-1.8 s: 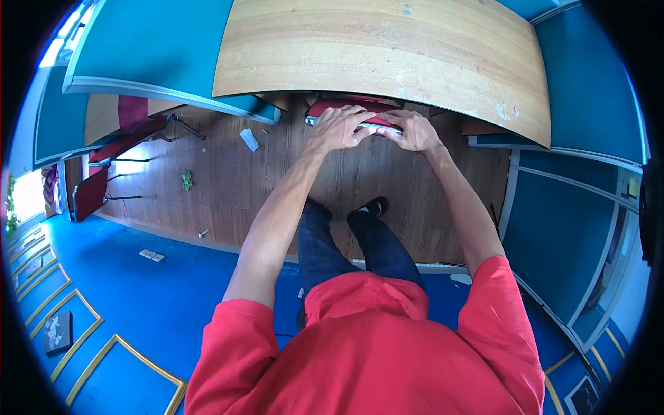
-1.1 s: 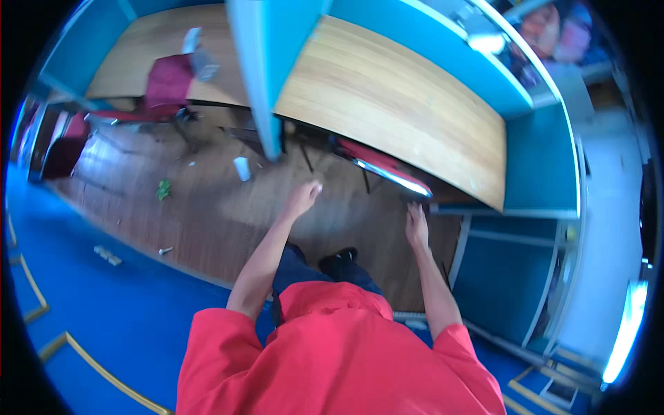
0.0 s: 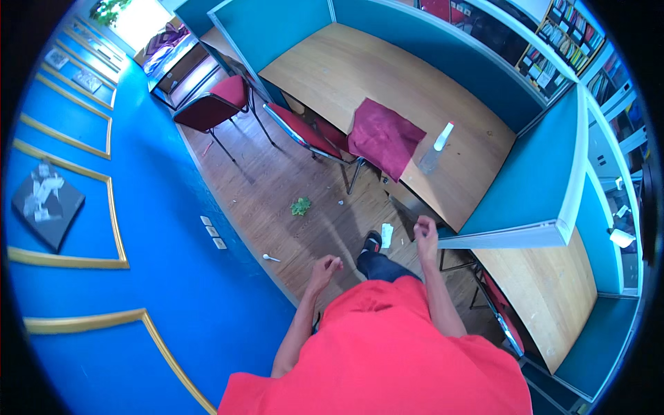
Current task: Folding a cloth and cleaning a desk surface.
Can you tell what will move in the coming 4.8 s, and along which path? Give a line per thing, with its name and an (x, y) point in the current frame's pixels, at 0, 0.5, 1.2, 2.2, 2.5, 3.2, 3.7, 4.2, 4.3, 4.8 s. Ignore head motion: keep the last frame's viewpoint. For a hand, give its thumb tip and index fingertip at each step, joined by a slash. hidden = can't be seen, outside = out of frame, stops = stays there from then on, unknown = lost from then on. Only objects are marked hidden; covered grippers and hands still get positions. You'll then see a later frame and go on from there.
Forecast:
maroon cloth: (384, 138) (384, 138) (384, 135) (355, 89) (352, 86) (321, 78) (316, 76) (323, 82) (322, 82) (277, 80)
clear spray bottle with white nozzle: (434, 153) (435, 151) (408, 167) (417, 174) (409, 149) (362, 103) (359, 114) (354, 141) (350, 142) (324, 130)
left hand: (339, 260)/(341, 264) (349, 182)/(350, 184) (359, 156)/(357, 157) (356, 114)/(352, 114) (348, 109)/(347, 110) (322, 101)/(320, 104) (318, 98)/(317, 101) (327, 105)/(325, 106) (325, 105)/(323, 105) (290, 92)/(288, 94)
right hand: (415, 227)/(420, 219) (433, 150)/(462, 145) (434, 164)/(444, 166) (434, 156)/(434, 165) (411, 131)/(412, 139) (355, 93)/(359, 98) (356, 109)/(359, 107) (362, 137)/(366, 139) (358, 136)/(363, 140) (332, 124)/(336, 123)

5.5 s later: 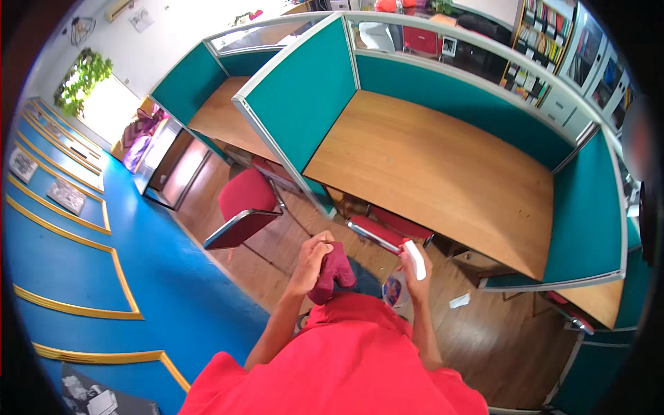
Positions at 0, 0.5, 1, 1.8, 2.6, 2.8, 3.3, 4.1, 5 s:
maroon cloth: (332, 272) (283, 225) (235, 210) (248, 191) (364, 245) (407, 264) (455, 294) (523, 250) (512, 240)
clear spray bottle with white nozzle: (404, 277) (311, 218) (251, 153) (262, 126) hidden hidden hidden hidden hidden
left hand: (329, 246)/(331, 252) (275, 211)/(274, 216) (252, 212)/(252, 216) (245, 206)/(247, 205) (363, 238)/(357, 224) (407, 249)/(400, 235) (453, 267)/(453, 264) (509, 228)/(504, 230) (514, 242)/(519, 227)
right hand: (404, 252)/(403, 243) (308, 215)/(314, 197) (252, 148)/(259, 136) (258, 146)/(268, 134) (380, 265)/(385, 265) (427, 291)/(429, 291) (466, 322)/(467, 324) (548, 265)/(547, 260) (515, 249)/(523, 234)

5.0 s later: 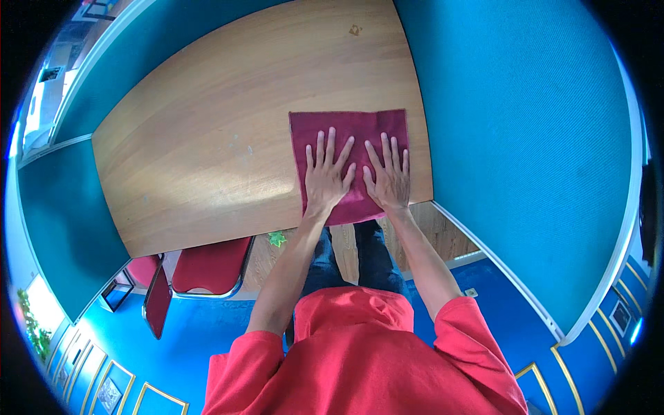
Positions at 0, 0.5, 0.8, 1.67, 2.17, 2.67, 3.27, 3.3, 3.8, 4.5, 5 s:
maroon cloth: (350, 164) (347, 131) (349, 123) (361, 130) (364, 213) (365, 207) (361, 110) (359, 105) (364, 101) (366, 202) (334, 208)
left hand: (355, 165)/(352, 137) (349, 126)/(346, 97) (352, 115)/(351, 88) unknown
right hand: (365, 169)/(369, 141) (361, 128)/(363, 100) (364, 116)/(368, 92) (370, 120)/(377, 97) (376, 215)/(382, 196) (379, 207)/(382, 187) (371, 95)/(374, 72) (370, 88)/(374, 65) (370, 71)/(375, 49) (378, 207)/(383, 188) (345, 219)/(344, 199)

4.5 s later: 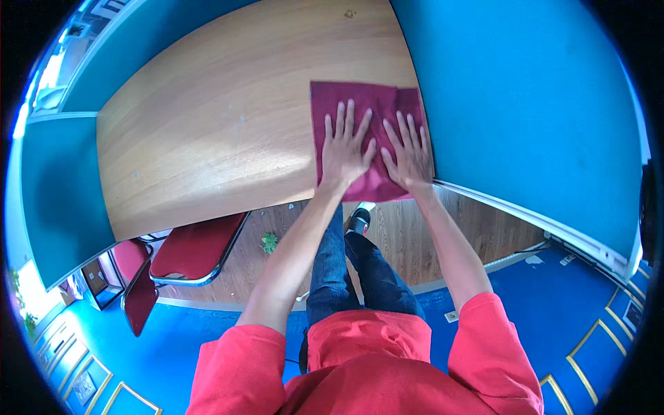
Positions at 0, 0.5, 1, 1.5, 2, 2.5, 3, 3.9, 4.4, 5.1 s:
maroon cloth: (368, 140) (329, 150) (278, 64) (273, 46) (273, 75) (279, 174) (271, 169) (232, 65) (228, 80) (233, 192)
left hand: (374, 140)/(369, 108) (333, 164)/(325, 133) (275, 54)/(269, 31) (268, 23)/(259, 5) (268, 59)/(258, 37) (282, 176)/(271, 147) (272, 184)/(265, 157) (222, 41)/(215, 23) (220, 61)/(212, 42) (238, 203)/(227, 177)
right hand: (384, 149)/(387, 119) (344, 167)/(341, 137) (288, 56)/(285, 34) (267, 21)/(265, 3) (272, 65)/(269, 42) (288, 176)/(280, 150) (281, 181)/(274, 156) (222, 37)/(220, 20) (223, 60)/(221, 40) (243, 202)/(235, 177)

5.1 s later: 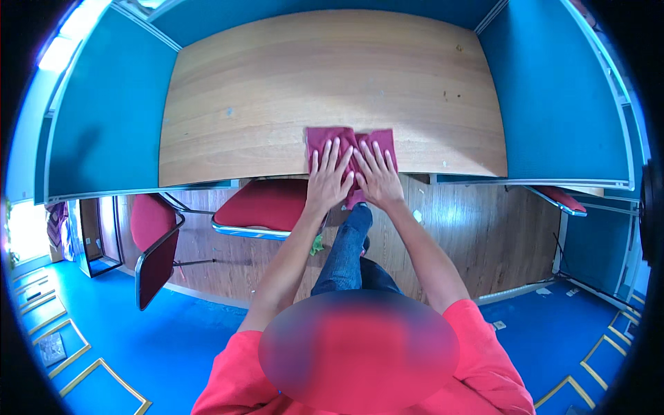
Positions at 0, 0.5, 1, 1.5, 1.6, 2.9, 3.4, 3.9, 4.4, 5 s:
maroon cloth: (351, 162) (343, 155) (315, 104) (311, 60) (311, 60) (289, 161) (273, 142) (264, 66) (269, 65) (244, 127)
left hand: (352, 174)/(350, 146) (340, 167)/(342, 143) (312, 95)/(312, 74) (305, 30)/(303, 16) (306, 30)/(303, 15) (287, 180)/(287, 154) (272, 140)/(270, 115) (261, 50)/(260, 33) (263, 41)/(260, 26) (243, 114)/(240, 92)
right hand: (357, 175)/(357, 149) (347, 172)/(348, 146) (318, 98)/(317, 76) unknown

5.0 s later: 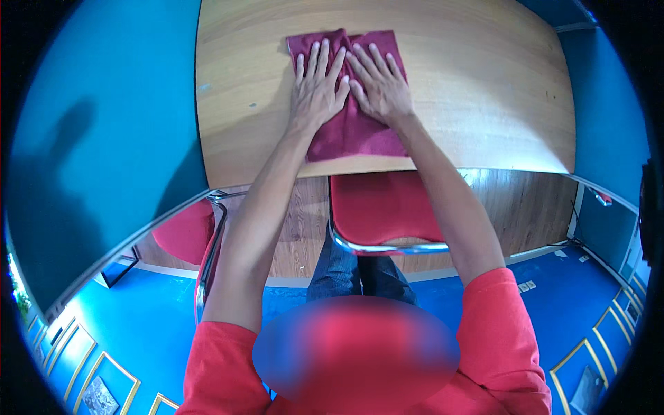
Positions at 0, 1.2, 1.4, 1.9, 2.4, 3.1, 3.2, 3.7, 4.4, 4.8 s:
maroon cloth: (350, 95) (313, 92) (308, 58) (316, 39) (306, 72) (287, 144) (281, 139) (264, 43) (267, 40) (266, 97)
left hand: (348, 77)/(344, 46) (307, 69)/(300, 41) (296, 21)/outside outside (302, 62)/(297, 36) unknown
right hand: (350, 81)/(349, 51) (308, 72)/(305, 44) (301, 24)/outside outside (305, 66)/(307, 40) (291, 168)/(289, 137) (283, 148)/(279, 117) (260, 27)/(260, 5) (261, 17)/outside (265, 92)/(265, 65)

